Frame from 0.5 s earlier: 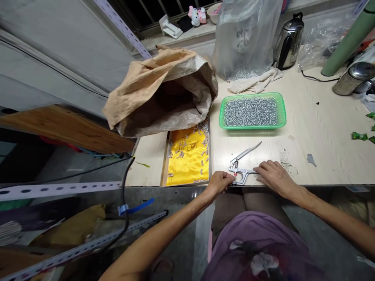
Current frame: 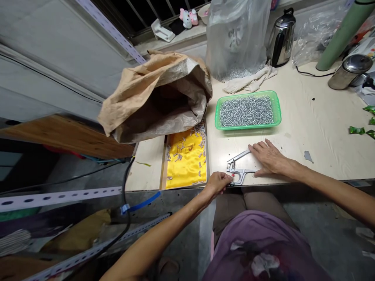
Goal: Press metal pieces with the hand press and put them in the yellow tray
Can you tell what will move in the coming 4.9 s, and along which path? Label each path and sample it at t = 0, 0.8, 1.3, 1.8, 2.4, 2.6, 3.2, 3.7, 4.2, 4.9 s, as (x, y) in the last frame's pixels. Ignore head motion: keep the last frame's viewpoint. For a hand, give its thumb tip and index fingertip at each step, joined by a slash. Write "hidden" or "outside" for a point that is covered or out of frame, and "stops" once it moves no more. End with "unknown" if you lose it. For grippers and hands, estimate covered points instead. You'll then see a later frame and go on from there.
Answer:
left hand: (234, 177)/(232, 182) (252, 170)/(251, 161) (252, 168)/(249, 168) (225, 166)/(225, 169) (230, 174)/(230, 175) (219, 171)/(222, 170) (189, 135)/(193, 138) (178, 142)/(181, 143) (233, 173)/(229, 178) (236, 177)/(231, 181)
right hand: (252, 174)/(246, 148) (253, 166)/(252, 162) (250, 166)/(255, 170) (250, 174)/(244, 158) (248, 165)/(249, 169) (249, 165)/(251, 170) (249, 168)/(248, 169) (248, 166)/(249, 171) (252, 168)/(249, 171) (251, 168)/(249, 171)

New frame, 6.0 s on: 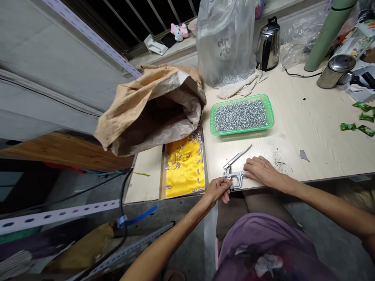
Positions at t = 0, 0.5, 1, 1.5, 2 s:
left hand: (236, 181)/(229, 186) (236, 180)/(230, 186) (237, 180)/(230, 186) (238, 180)/(231, 186) (234, 176)/(237, 169)
right hand: (244, 170)/(245, 170) (241, 156)/(239, 159) (241, 160)/(240, 158) (250, 179)/(245, 155) (251, 175)/(248, 164)

